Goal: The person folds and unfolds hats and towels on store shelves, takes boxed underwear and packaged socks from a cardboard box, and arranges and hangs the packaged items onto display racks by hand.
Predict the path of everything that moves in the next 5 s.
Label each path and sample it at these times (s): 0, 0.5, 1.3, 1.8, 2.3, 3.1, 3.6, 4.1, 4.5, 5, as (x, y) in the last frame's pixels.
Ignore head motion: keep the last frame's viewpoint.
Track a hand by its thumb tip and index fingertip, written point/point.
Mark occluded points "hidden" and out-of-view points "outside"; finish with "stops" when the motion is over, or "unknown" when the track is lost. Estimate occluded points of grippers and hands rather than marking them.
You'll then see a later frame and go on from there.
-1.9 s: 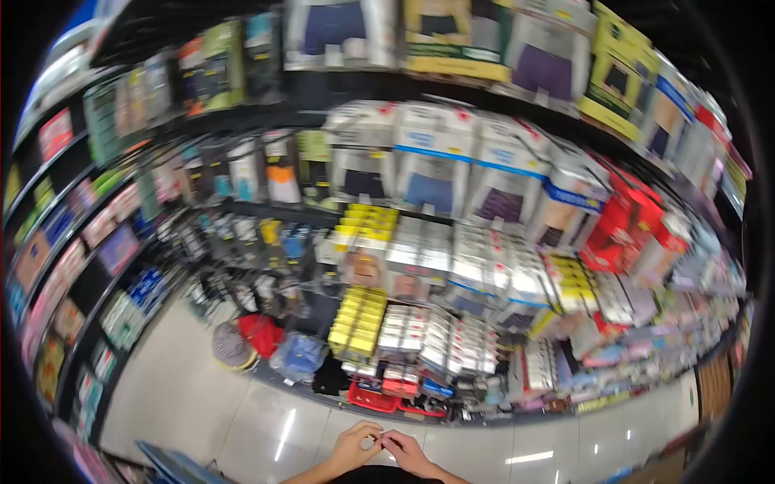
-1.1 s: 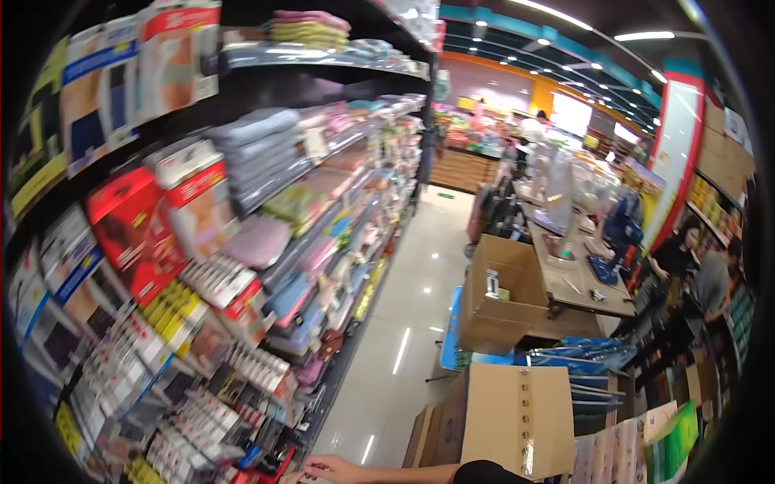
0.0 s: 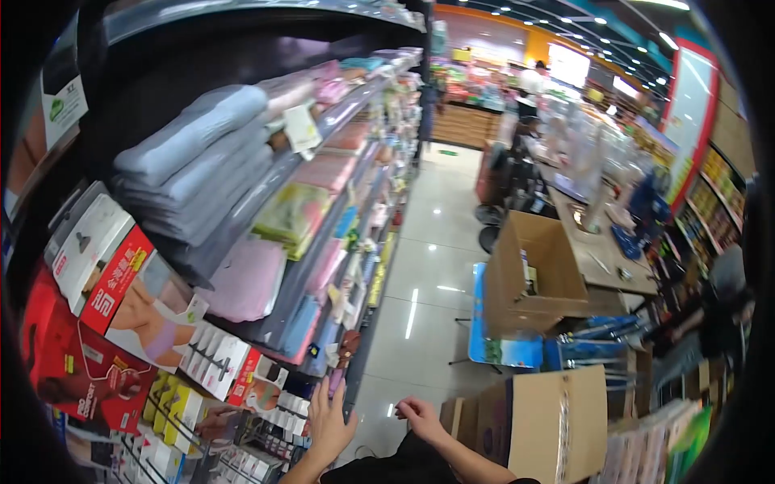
green price tag: hidden hidden (336, 109) (336, 109) (336, 109) (330, 93) (350, 105) stops
left hand: (354, 415)/(342, 384) (349, 324)/(320, 296) (327, 322)/(312, 296) (355, 256)/(340, 238) (362, 141)/(363, 126) (344, 83)/(345, 80) (359, 91)/(361, 87) (399, 159)/(398, 156) (398, 206)/(406, 206) (419, 204)/(434, 210)
right hand: (400, 405)/(396, 407) (432, 344)/(428, 347) (434, 297)/(433, 301) (413, 244)/(413, 247) (406, 225)/(405, 228) (411, 225)/(410, 228) (416, 231)/(414, 233) (416, 229)/(413, 231) (423, 204)/(411, 194) (434, 222)/(425, 220)

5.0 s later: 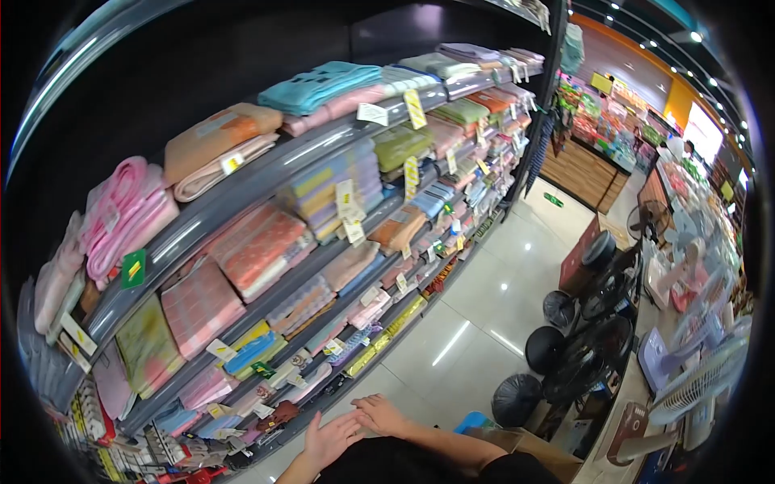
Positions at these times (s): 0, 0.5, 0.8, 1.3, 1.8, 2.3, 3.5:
left hand: (317, 409)/(359, 411) (392, 395)/(407, 399) (419, 344)/(415, 334) (416, 222)/(402, 218) (411, 222)/(400, 225) (479, 200)/(472, 189) (524, 140)/(518, 128)
right hand: (357, 418)/(354, 403) (401, 410)/(403, 407) (428, 381)/(430, 379) (475, 304)/(477, 304) (475, 274)/(475, 278) (518, 243)/(516, 247) (529, 187)/(529, 190)

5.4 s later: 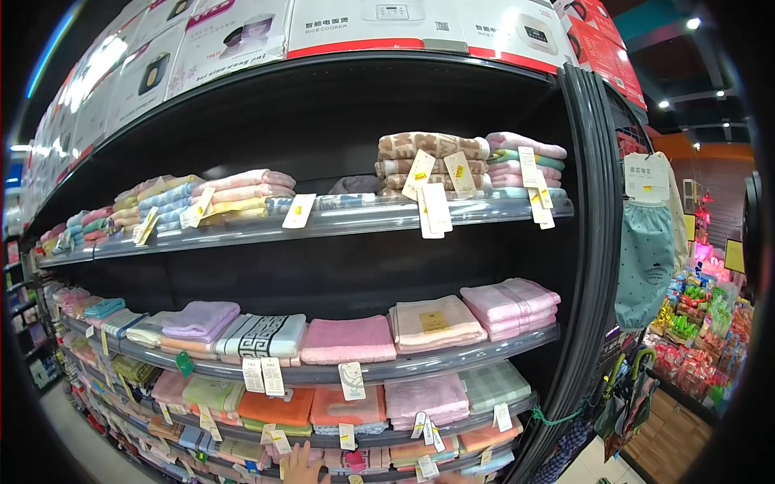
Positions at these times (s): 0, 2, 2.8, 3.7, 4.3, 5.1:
left hand: (326, 473)/(319, 459) outside unknown
right hand: (442, 476)/(442, 468) outside outside unknown

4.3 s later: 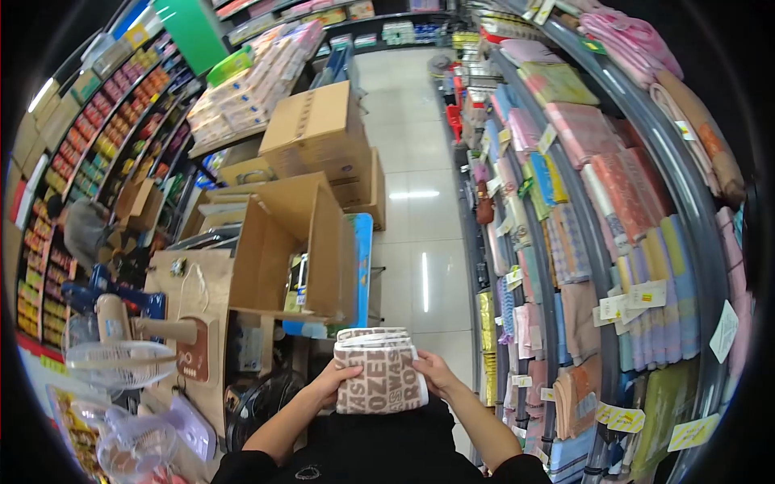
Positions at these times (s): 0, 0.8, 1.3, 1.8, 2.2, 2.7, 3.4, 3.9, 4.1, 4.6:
brown and white lettered towel: (378, 371) (372, 316) (353, 297) (346, 243) (349, 271) (293, 278) (273, 273) (241, 213) (255, 214) (299, 238)
left hand: (362, 368)/(366, 355) (371, 320)/(385, 304) (347, 286)/(360, 288) (308, 254)/(331, 249) (282, 261)/(328, 256) (264, 275)/(270, 258) (242, 269)/(260, 268) (237, 225)/(235, 214) (259, 225)/(261, 209) (295, 257)/(298, 252)
right hand: (412, 364)/(404, 350) (380, 330)/(388, 301) (370, 315)/(364, 305) (391, 287)/(404, 235) (368, 256)/(361, 253) (309, 249)/(307, 244) (291, 256)/(296, 246) (326, 236)/(328, 232) (342, 246)/(343, 246) (388, 307)/(390, 307)

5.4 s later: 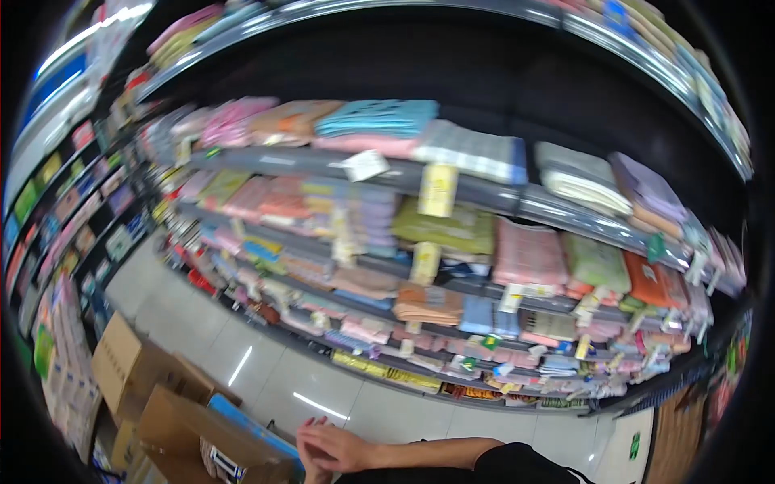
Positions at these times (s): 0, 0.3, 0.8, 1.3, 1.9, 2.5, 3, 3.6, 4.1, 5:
lavender towel: (649, 185) (649, 185) (649, 185) (649, 185) (649, 185) (649, 185) (651, 189) (673, 193) (561, 389) (356, 394)
left hand: (299, 435)/(310, 421) (403, 415)/(423, 409) (493, 401)/(501, 408) (524, 421)/(526, 414) (569, 437)/(570, 418) (663, 322)/(673, 304) (671, 223)/(679, 204) (717, 209)/(702, 185) (567, 392)/(561, 381) (352, 411)/(349, 393)
right hand: (318, 460)/(301, 435) (405, 442)/(400, 415) (502, 415)/(501, 410) (512, 418)/(509, 419) (561, 426)/(558, 426) (632, 369)/(630, 367) (606, 397)/(604, 394) (670, 366)/(681, 344) (588, 390)/(604, 362) (363, 406)/(359, 378)

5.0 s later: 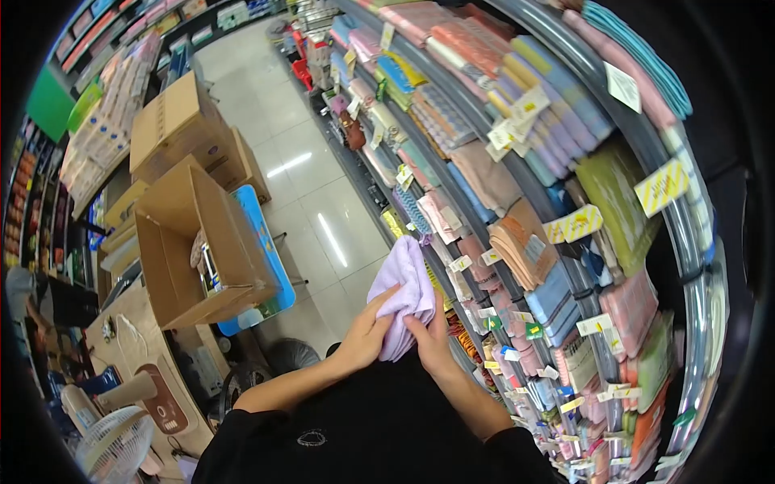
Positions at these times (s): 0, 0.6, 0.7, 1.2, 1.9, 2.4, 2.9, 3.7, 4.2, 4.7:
lavender towel: (402, 294) (314, 231) (307, 228) (304, 200) (254, 205) (228, 168) (220, 106) (279, 233) (250, 208) (204, 197)
left hand: (386, 313)/(398, 290) (212, 227)/(240, 211) (205, 226)/(232, 213) (289, 236)/(277, 200) (224, 208)/(239, 200) (153, 157)/(163, 163) (122, 109)/(137, 105) (196, 217)/(241, 213) (198, 240)/(201, 222) (153, 240)/(154, 221)
right hand: (404, 318)/(421, 283) (389, 195)/(381, 189) (379, 189)/(373, 184) (293, 175)/(290, 170) (274, 179)/(273, 175) (300, 111)/(299, 102) outside (331, 173)/(306, 191) (298, 199)/(295, 176) (249, 154)/(246, 155)

